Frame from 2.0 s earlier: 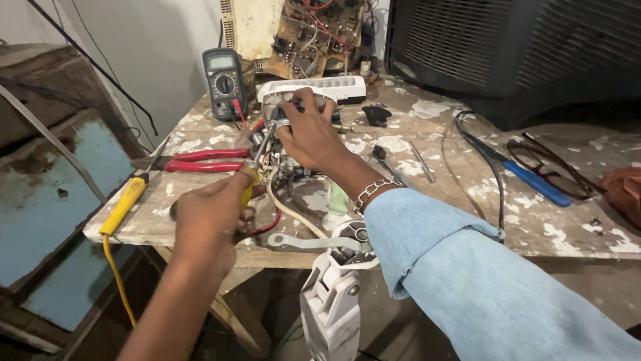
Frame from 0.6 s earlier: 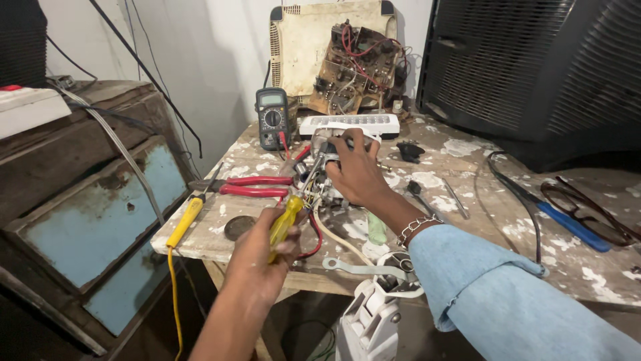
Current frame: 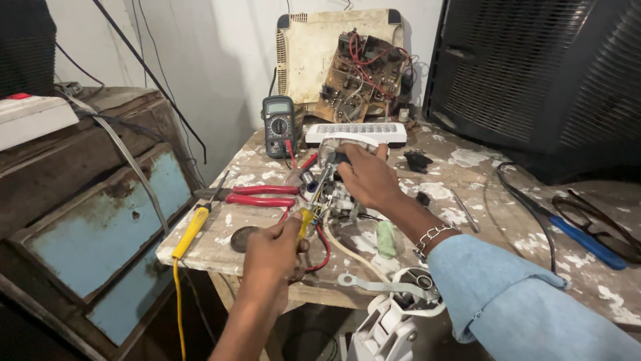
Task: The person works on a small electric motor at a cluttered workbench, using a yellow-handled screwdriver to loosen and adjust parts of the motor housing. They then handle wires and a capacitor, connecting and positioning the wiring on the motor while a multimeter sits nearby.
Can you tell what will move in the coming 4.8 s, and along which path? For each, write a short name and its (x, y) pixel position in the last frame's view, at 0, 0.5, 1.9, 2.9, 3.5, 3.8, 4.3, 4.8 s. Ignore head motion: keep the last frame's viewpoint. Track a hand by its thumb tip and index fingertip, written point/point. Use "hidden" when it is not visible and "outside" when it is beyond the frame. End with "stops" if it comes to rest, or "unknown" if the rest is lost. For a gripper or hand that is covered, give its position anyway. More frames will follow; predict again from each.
yellow-handled screwdriver: (309, 211) (308, 209) (313, 215) (305, 211) (291, 211) (282, 207) (311, 181) (383, 155)
left hand: (299, 215)/(311, 230) (300, 215)/(304, 222) (312, 213)/(320, 229) (309, 217)/(299, 216) (291, 221)/(294, 248) (283, 219)/(289, 235) (301, 186)/(316, 207) (361, 190)/(330, 169)
right hand: (343, 168)/(342, 153) (343, 166)/(341, 153) (343, 166)/(341, 153) (344, 172)/(344, 152) (343, 177)/(339, 147) (338, 175)/(334, 141) (327, 192)/(309, 165) (367, 163)/(381, 158)

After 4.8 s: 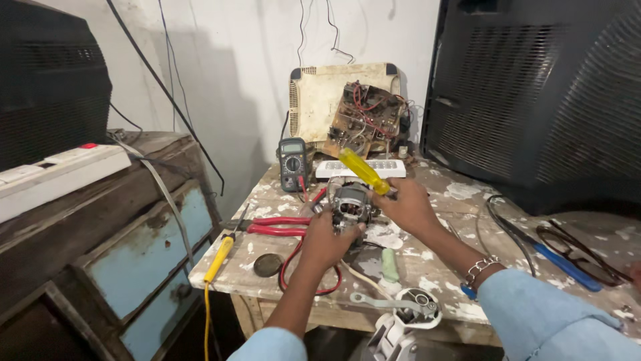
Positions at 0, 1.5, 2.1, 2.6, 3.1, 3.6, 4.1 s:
yellow-handled screwdriver: (385, 190) (444, 210) (481, 238) (473, 239) (480, 245) stops
left hand: (365, 221)/(337, 202) (344, 215)/(327, 196) (309, 243)/(306, 230) (306, 243)/(307, 236) (314, 246)/(308, 232) (334, 257)/(324, 232) (344, 262)/(336, 233)
right hand: (370, 196)/(383, 191) (427, 216)/(429, 225) (472, 238)/(474, 235) (476, 246)/(475, 237) (393, 228)/(385, 214) (362, 251)/(339, 221) (378, 254)/(356, 221)

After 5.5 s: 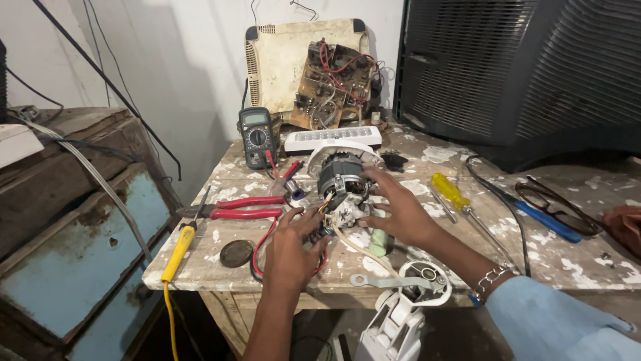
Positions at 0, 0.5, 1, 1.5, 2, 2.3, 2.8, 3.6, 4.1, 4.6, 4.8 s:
small electric motor with wiring: (343, 180) (333, 178) (332, 177) (332, 176) (331, 175) (322, 173) (323, 175) (337, 165) (346, 173) (341, 176) (343, 177)
pale green capacitor with leads: (380, 241) (386, 236) (400, 220) hidden hidden hidden hidden hidden (454, 236) (451, 242) (450, 245)
piece of blue insulating tape: hidden hidden hidden hidden hidden hidden hidden (353, 217) (382, 206) (380, 212) (377, 214)
left hand: (327, 241)/(320, 214) (320, 237)/(312, 217) (313, 233)/(305, 215) (359, 235)/(344, 174) (353, 232)/(354, 164) (338, 227)/(344, 182) (344, 230)/(348, 177) (347, 193)/(330, 155) (346, 181)/(333, 159) (342, 187)/(323, 164) (342, 192)/(320, 166)
right hand: (360, 226)/(362, 174) (373, 239)/(373, 205) (388, 232)/(376, 204) (370, 228)/(361, 218) (373, 220)/(363, 220) (367, 227)/(365, 222) (372, 229)/(363, 223) (370, 217)/(366, 215) (401, 202)/(396, 207) (401, 207)/(396, 212) (395, 208)/(392, 214)

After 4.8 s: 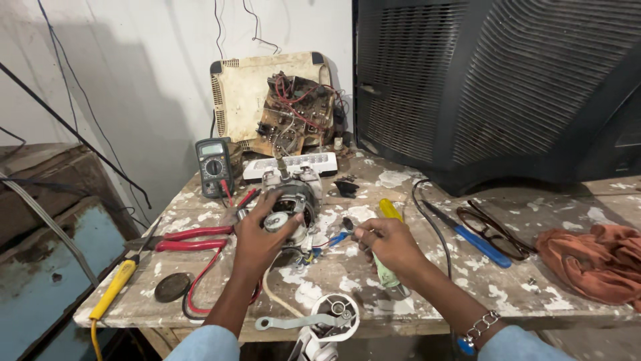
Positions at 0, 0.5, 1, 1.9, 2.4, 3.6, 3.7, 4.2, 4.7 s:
small electric motor with wiring: (290, 206) (284, 212) (279, 213) stops
pale green capacitor with leads: (387, 272) (377, 272) (378, 271) (381, 269) (383, 268) (370, 244) (369, 241) (369, 232) (377, 260)
left hand: (300, 218)/(280, 193) (281, 231)/(265, 205) (275, 235)/(259, 208) (320, 247)/(324, 237) (323, 250)/(323, 242) (324, 231)/(330, 224) (323, 231)/(328, 225) (329, 237)/(328, 228) (327, 239)/(329, 233)
right hand: (355, 232)/(353, 238) (347, 237)/(346, 238) (349, 241)/(348, 227) (338, 235)/(340, 231) (336, 232)/(336, 232) (338, 240)/(342, 225) (338, 237)/(343, 223) (341, 233)/(343, 232) (331, 232)/(327, 217)

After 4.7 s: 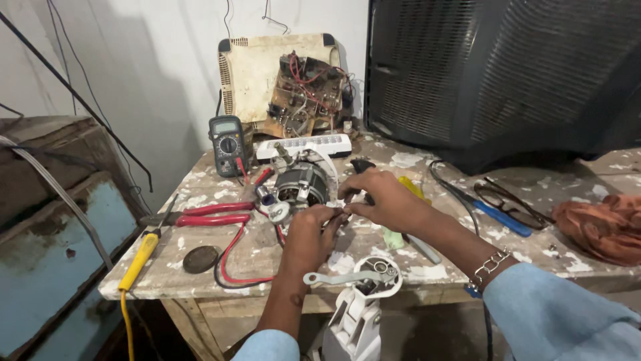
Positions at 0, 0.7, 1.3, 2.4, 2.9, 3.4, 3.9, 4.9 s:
pale green capacitor with leads: (394, 238) (390, 240) hidden hidden hidden hidden (370, 220) hidden
piece of blue insulating tape: (347, 212) (342, 216) (340, 216) (344, 218) (347, 225) (344, 225) (335, 221) (333, 222)
left hand: (341, 219)/(343, 213) (337, 226)/(339, 213) (334, 218)/(333, 211) (336, 225)/(331, 216) (338, 231)/(335, 225) (342, 232)/(341, 220) (332, 224)/(335, 214) (327, 214)/(327, 210)
right hand: (347, 211)/(344, 196) (346, 207)/(348, 201) (346, 218)/(350, 211) (350, 218)/(353, 222) (355, 227)/(362, 232) (348, 221)/(352, 222) (349, 226)/(348, 211) (351, 230)/(342, 223)

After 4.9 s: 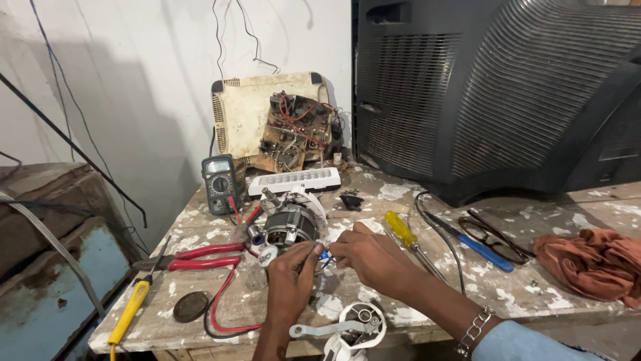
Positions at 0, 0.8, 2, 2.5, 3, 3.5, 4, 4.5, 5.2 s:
pale green capacitor with leads: hidden hidden (367, 260) (367, 260) (367, 256) (366, 256) (365, 257) (359, 266) (371, 275)
piece of blue insulating tape: (324, 256) (323, 254) (315, 243) (322, 247) (330, 243) stops
left hand: (318, 249)/(318, 244) (315, 246)/(316, 242) (313, 246)/(310, 240) (308, 245)/(314, 238) (320, 266)/(316, 259) (321, 264)/(315, 250) (327, 278)/(323, 266) (335, 260)/(330, 251) (324, 263)/(329, 258)
right hand: (342, 264)/(333, 256) (352, 258)/(344, 260) (360, 240)/(361, 239) (361, 240)/(361, 239) (361, 225)/(361, 230) (363, 227)/(364, 230) (362, 237)/(359, 228) (353, 237)/(351, 245) (352, 241)/(349, 249)

